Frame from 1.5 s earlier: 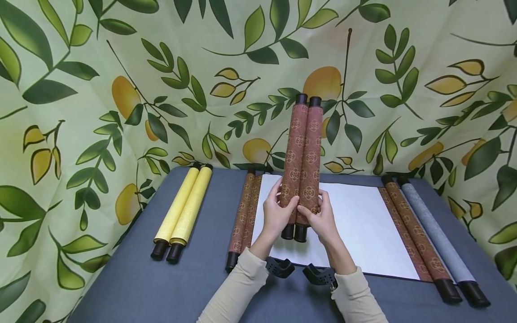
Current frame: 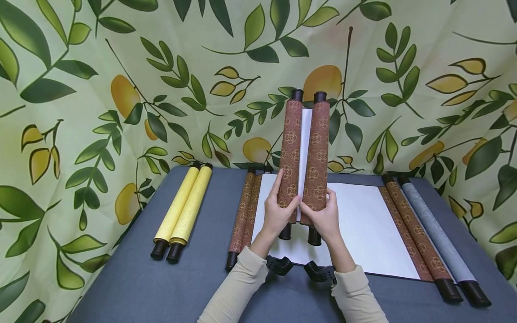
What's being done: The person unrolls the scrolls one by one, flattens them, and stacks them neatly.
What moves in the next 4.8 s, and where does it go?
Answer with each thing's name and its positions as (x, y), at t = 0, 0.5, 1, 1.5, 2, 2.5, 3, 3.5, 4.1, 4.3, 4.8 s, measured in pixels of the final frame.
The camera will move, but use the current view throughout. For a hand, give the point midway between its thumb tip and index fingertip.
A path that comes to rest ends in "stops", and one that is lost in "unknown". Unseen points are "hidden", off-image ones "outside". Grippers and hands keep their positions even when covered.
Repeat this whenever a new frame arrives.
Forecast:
reddish-brown patterned scroll: (305, 164) (303, 166) (300, 176) (301, 178) (303, 177) (302, 177) (304, 177) (303, 179) (305, 181) stops
left hand: (294, 183) (292, 189) (287, 195) (289, 196) (287, 195) (285, 196) (282, 193) (279, 192) stops
right hand: (313, 196) (316, 197) (316, 205) (318, 204) (321, 202) (322, 200) (330, 203) (329, 201) (330, 204) (333, 204) (335, 204)

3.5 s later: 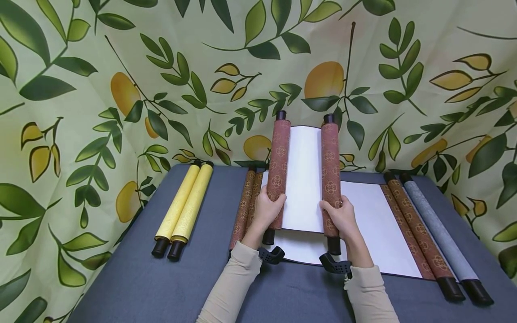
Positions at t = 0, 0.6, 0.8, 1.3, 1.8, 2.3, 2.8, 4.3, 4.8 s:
left hand: (280, 190) (281, 192) (278, 192) (278, 192) (272, 188) (274, 188) (272, 188) (265, 187) (265, 187)
right hand: (331, 199) (331, 203) (334, 203) (336, 202) (342, 201) (341, 200) (344, 201) (354, 201) (354, 201)

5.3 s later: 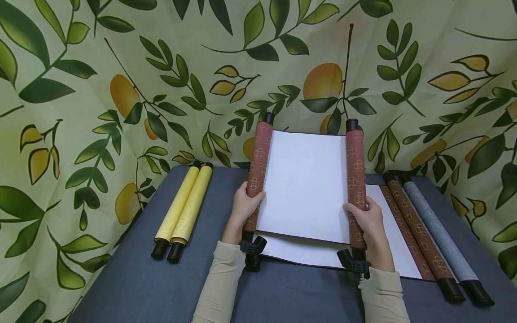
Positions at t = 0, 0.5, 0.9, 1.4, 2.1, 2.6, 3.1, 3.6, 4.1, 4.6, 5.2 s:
left hand: (262, 189) (260, 189) (254, 184) (256, 184) (251, 187) (248, 185) (248, 184) (250, 185) (247, 186) (246, 186) (242, 182)
right hand: (356, 202) (360, 203) (366, 202) (366, 202) (367, 202) (372, 205) (374, 203) (375, 201) (376, 201) (381, 202) (394, 201)

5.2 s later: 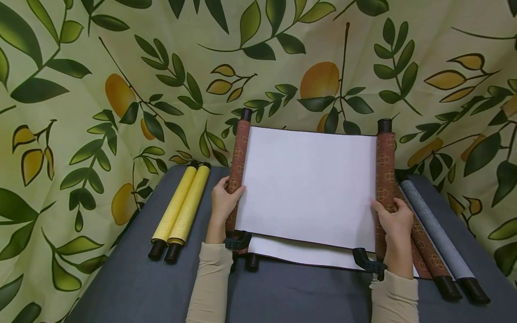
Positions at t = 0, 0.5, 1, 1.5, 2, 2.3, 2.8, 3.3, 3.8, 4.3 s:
reddish-brown patterned scroll: (309, 184) (310, 189) (309, 191) (310, 192) (311, 192) (312, 192) (312, 194) (310, 195) (309, 199) (307, 201)
left hand: (239, 182) (238, 183) (239, 184) (235, 183) (234, 184) (234, 183) (230, 183) (227, 181) stops
right hand: (391, 200) (391, 201) (392, 203) (397, 203) (403, 204) (405, 203) (406, 203) (410, 204) (410, 206) (404, 213)

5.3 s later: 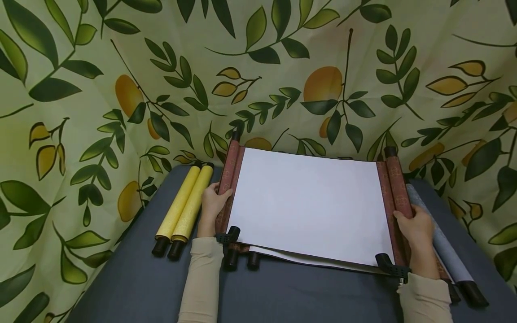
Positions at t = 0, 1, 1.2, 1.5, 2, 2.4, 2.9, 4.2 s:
reddish-brown patterned scroll: (309, 203) (310, 211) (309, 212) (309, 214) (307, 216) (309, 217) stops
left hand: (227, 188) (228, 192) (228, 193) (227, 195) (228, 198) (230, 199) (233, 200) (194, 199)
right hand: (413, 210) (406, 208) (405, 209) (402, 211) (399, 216) (403, 216) (403, 217) (285, 221)

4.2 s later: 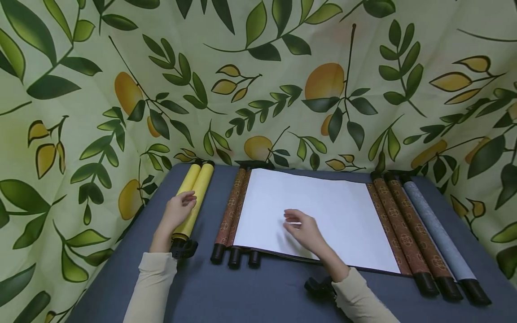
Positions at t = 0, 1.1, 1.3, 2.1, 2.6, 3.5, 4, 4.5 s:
yellow scroll: (191, 195) (187, 203) (188, 203) (196, 201) (203, 196) (244, 169) (279, 160) (302, 158)
left hand: (194, 197) (168, 218) (171, 219) (186, 220) (196, 215) (238, 198) (273, 190) (294, 189)
right hand: (287, 220) (187, 242) (187, 241) (192, 236) (208, 232) (254, 219) (287, 212) (307, 202)

